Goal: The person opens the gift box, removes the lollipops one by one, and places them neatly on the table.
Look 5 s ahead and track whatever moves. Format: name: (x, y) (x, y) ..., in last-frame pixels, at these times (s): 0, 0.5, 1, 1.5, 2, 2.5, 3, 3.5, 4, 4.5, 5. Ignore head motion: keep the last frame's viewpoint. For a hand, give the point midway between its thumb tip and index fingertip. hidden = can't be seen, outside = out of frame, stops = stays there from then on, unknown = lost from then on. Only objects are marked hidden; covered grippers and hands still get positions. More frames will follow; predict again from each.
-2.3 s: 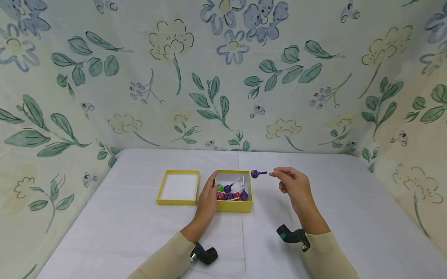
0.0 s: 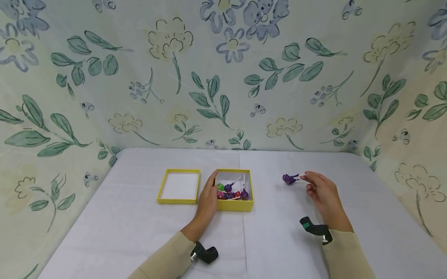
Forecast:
purple lollipop with red label: (288, 177) (292, 180) (295, 180) (295, 182) (294, 186) stops
right hand: (311, 172) (315, 174) (317, 177) (316, 179) (315, 180) (317, 181) (317, 182) (317, 183) (317, 183) (319, 182) (320, 178)

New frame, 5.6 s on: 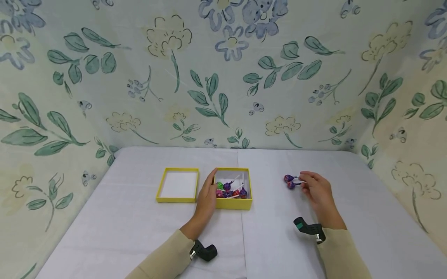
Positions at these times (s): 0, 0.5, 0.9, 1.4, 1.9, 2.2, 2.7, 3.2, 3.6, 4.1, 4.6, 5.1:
right hand: (306, 173) (295, 172) (284, 173) (273, 172) (263, 164) (254, 164) (249, 167) (245, 172) (243, 176) stops

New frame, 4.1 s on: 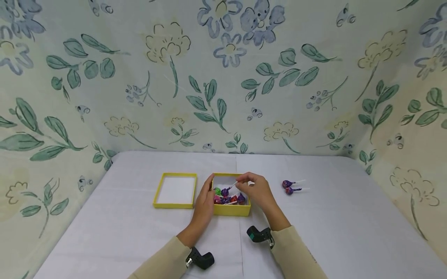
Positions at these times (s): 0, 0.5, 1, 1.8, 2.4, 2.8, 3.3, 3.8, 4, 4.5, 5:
purple lollipop: (226, 191) (226, 191) (229, 191) (227, 186) (227, 180) (227, 180) (226, 182) (237, 183) (245, 184) (251, 186) (260, 184)
right hand: (240, 183) (240, 183) (241, 181) (244, 178) (247, 176) (246, 176) (247, 176) (259, 178) (265, 179) (272, 180) (283, 178)

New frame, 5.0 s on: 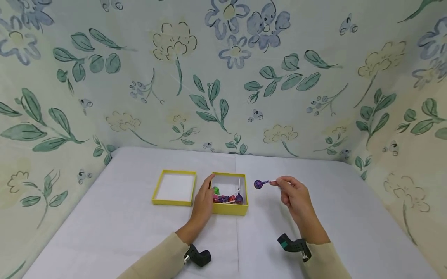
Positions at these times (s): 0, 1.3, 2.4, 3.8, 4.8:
purple lollipop: (260, 184) (284, 181) (292, 187) (291, 195) (291, 197)
right hand: (282, 179) (306, 177) (314, 185) (313, 194) (314, 194)

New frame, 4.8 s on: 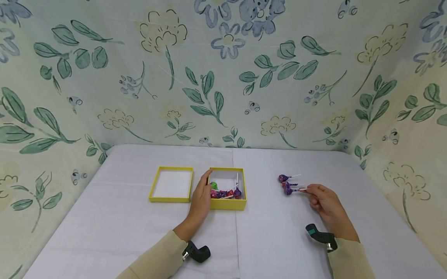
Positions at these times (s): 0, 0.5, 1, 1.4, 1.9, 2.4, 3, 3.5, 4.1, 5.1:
right hand: (313, 187) (312, 189) (312, 190) (311, 189) (311, 189) (312, 189) (311, 188) (311, 182) (300, 181) (277, 176)

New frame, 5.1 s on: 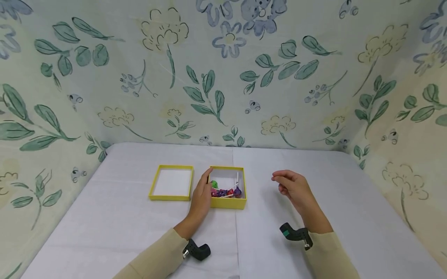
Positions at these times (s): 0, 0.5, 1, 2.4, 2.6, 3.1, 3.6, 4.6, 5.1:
right hand: (278, 175) (266, 166) (260, 166) (242, 181) (243, 181) (240, 184) (238, 187) (240, 187) (243, 183)

